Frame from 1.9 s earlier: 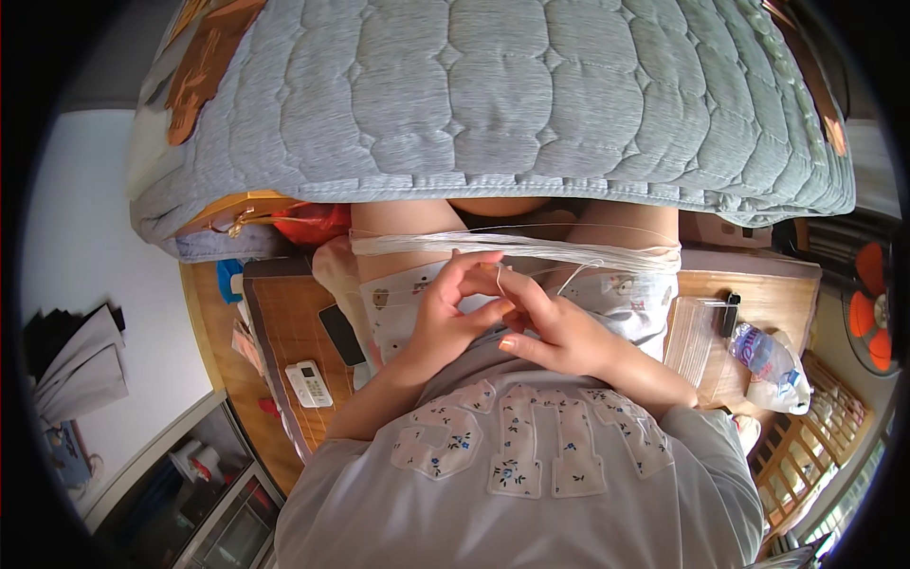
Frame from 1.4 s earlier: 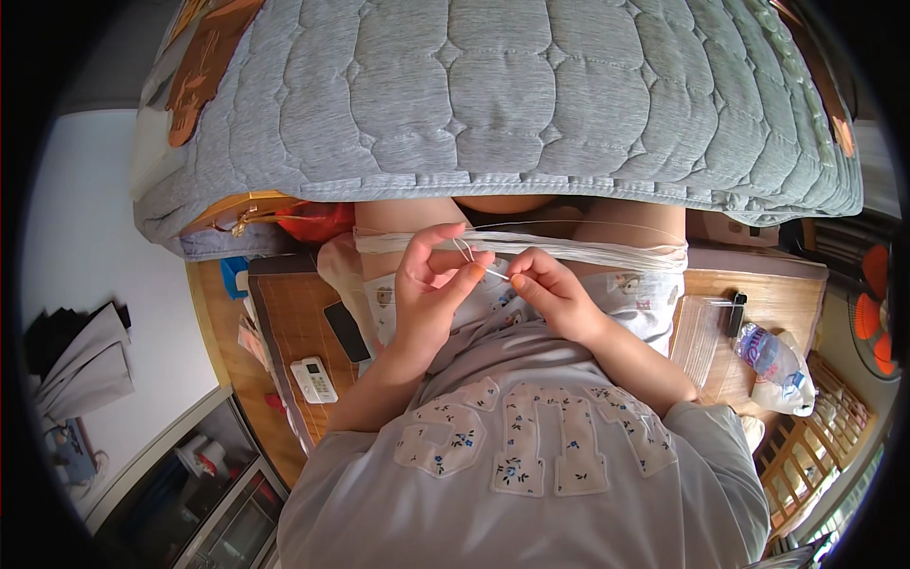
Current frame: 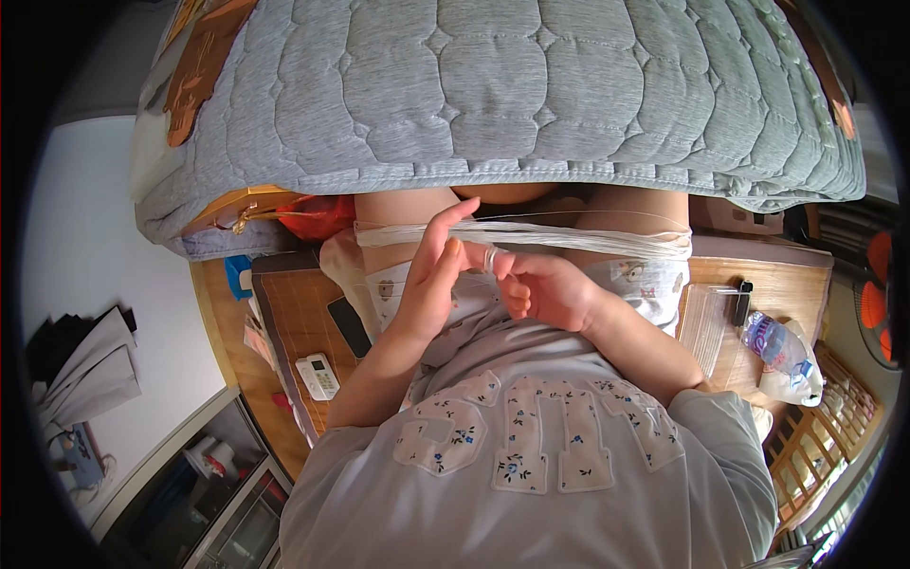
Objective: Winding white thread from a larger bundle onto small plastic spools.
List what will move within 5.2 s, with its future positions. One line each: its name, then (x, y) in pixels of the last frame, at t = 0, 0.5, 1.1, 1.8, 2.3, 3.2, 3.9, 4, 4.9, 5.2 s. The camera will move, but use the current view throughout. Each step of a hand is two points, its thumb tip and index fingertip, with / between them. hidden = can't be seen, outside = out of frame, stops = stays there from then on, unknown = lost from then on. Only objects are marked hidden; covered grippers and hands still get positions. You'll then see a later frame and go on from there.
small white thread coil: (489, 260) (483, 267) (502, 230) (493, 249) (495, 235) (495, 231) (501, 226) (496, 216) (499, 256) (499, 242)
left hand: (462, 238)/(469, 200) (475, 240)/(482, 213) (483, 255)/(477, 196) (484, 251)/(480, 208) (461, 225)/(484, 204) (478, 249)/(493, 200) (472, 234)/(486, 194) (477, 233)/(483, 192) (496, 255)/(498, 232) (499, 255)/(490, 212)
right hand: (505, 261)/(502, 278) (510, 244)/(504, 262) (502, 262)/(495, 277) (513, 251)/(504, 264) (502, 258)/(497, 277) (512, 241)/(504, 262) (511, 241)/(506, 260) (506, 256)/(504, 275) (544, 229)/(539, 247) (541, 225)/(533, 230)

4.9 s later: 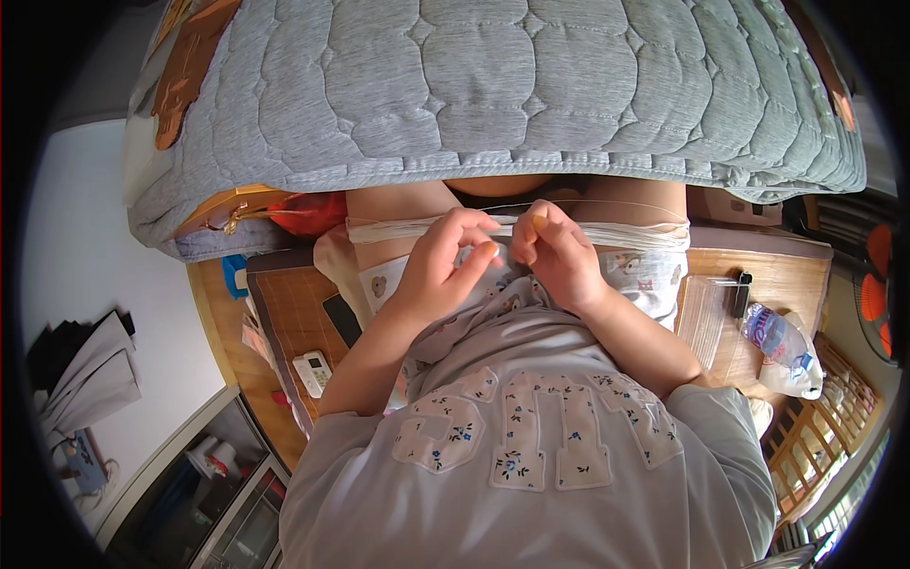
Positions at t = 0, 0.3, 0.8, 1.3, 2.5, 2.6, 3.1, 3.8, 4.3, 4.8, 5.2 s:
small white thread coil: (492, 250) (492, 236) (474, 215) (492, 230) (508, 252) (506, 249) (503, 251) (601, 204) (808, 68) (815, 92) hidden
left hand: (489, 249)/(491, 226) (492, 249)/(482, 205) (480, 231)/(462, 188) (492, 247)/(482, 205) (501, 270)/(480, 233) (502, 268)/(480, 230) (492, 261)/(469, 216) (479, 265)/(463, 204) (511, 276)/(515, 249) (511, 270)/(517, 263) (503, 245)/(514, 238)
right hand: (538, 222)/(533, 240) (535, 217)/(527, 223) (520, 228)/(506, 236) (522, 224)/(497, 233) (519, 245)/(513, 248) (519, 240)/(512, 246) (523, 230)/(506, 223) (627, 214)/(630, 205) (802, 80)/(803, 75) (802, 78)/(819, 65) (620, 238)/(609, 224)

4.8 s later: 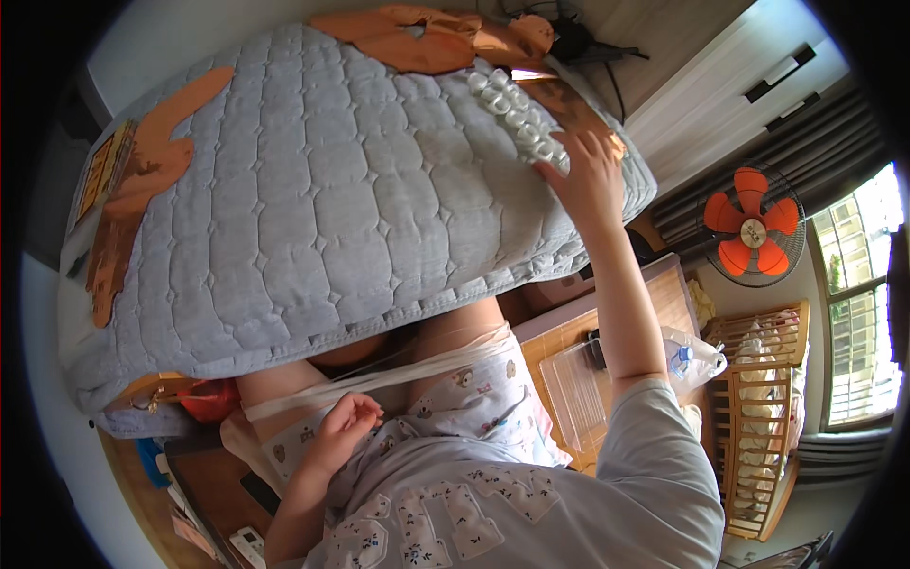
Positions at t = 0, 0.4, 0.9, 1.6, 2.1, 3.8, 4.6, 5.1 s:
white thread skein: (387, 378) (387, 378) (387, 378) (380, 381) (461, 350) (364, 381) stops
left hand: (374, 415)/(377, 408) (362, 398)/(369, 390) (354, 374)/(354, 364) (345, 374)/(337, 361) (387, 391)/(388, 359) (139, 402)/(151, 419) (127, 437)/(138, 459) (206, 471)/(186, 462)
right hand: (547, 159)/(559, 135) (446, 362)/(432, 355) (418, 348)/(407, 341) (406, 351)/(399, 347) (373, 393)/(363, 381) unknown

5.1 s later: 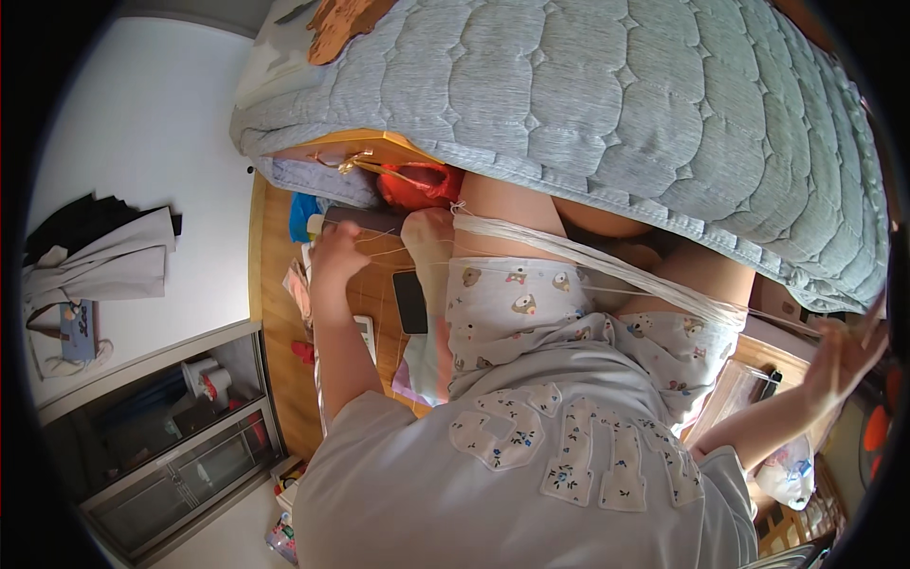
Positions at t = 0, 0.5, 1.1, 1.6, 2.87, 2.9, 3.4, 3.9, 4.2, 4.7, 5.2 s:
small white thread coil: hidden (630, 265) (587, 242) (599, 261) (602, 246) (600, 245) (592, 289) (602, 265) (598, 259) (606, 249) (603, 270)
left hand: (364, 250)/(346, 233) (624, 299)/(619, 255) (589, 250)/(582, 214) (595, 258)/(600, 235) (573, 235)/(587, 219) (568, 230)/(586, 213) (580, 272)/(598, 220) (606, 285)/(616, 222) (595, 272)/(604, 227) (575, 256)/(585, 205) (543, 241)/(583, 199)
right hand: (836, 332)/(882, 309) (619, 323)/(609, 274) (595, 289)/(587, 300) (618, 266)/(607, 276) (598, 281)/(585, 295) (591, 286)/(579, 300) (610, 275)/(601, 286) (611, 282)/(602, 290) (612, 281)/(607, 288) (602, 280)/(596, 289) (611, 290)/(609, 301)

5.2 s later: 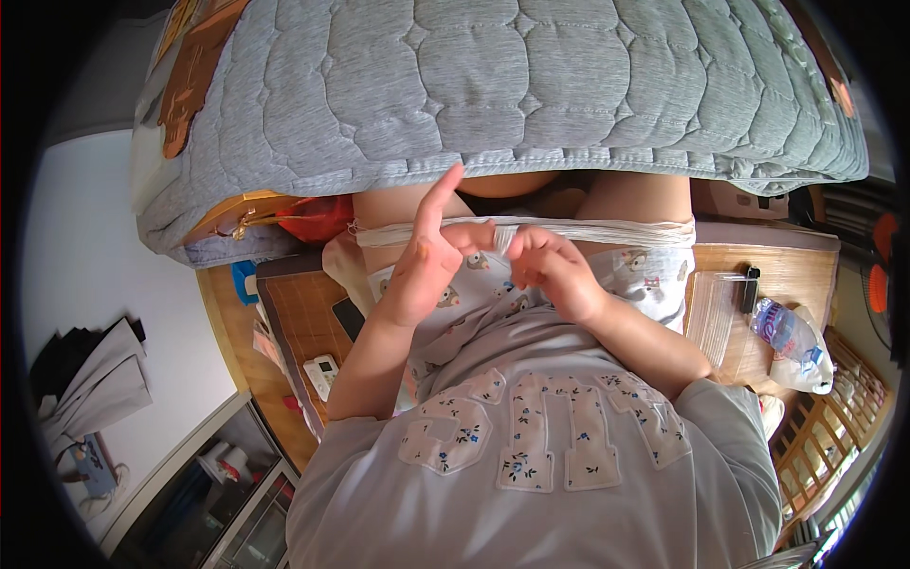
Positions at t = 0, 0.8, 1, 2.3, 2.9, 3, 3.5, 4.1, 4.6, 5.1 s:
small white thread coil: (502, 239) (521, 240) (517, 222) (516, 240) (520, 269) (517, 266) (514, 269) (509, 250) (787, 102) (798, 81)
left hand: (410, 240)/(457, 174) (434, 212)/(508, 179) (518, 250)/(504, 177) (511, 254)/(503, 199) (517, 284)/(506, 241) (514, 284)/(499, 249) (513, 287)/(487, 255) (503, 266)/(472, 239) (338, 309)/(331, 273) outside
right hand: (524, 254)/(526, 266) (541, 239)/(542, 253) (548, 233)/(544, 248) (543, 224)/(528, 222) (529, 255)/(522, 250) (529, 254)/(522, 253) (529, 255)/(520, 263) (520, 264)/(509, 249) (796, 117)/(803, 109) (810, 82)/(811, 73)

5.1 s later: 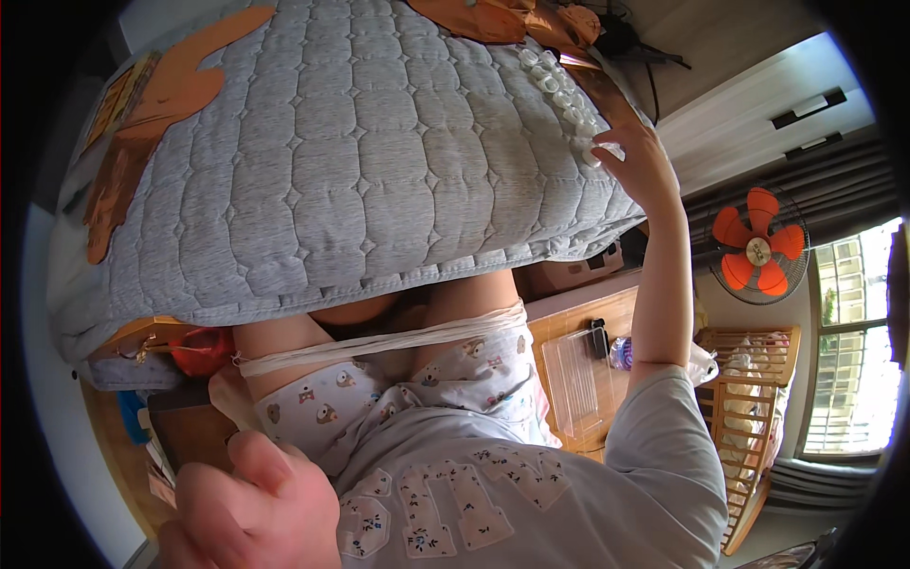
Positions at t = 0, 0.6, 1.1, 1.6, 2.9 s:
right hand: (602, 151)/(604, 142) (595, 156)/(607, 138) (524, 246)/(529, 238) (576, 526)/(516, 507) (510, 283)/(505, 284)

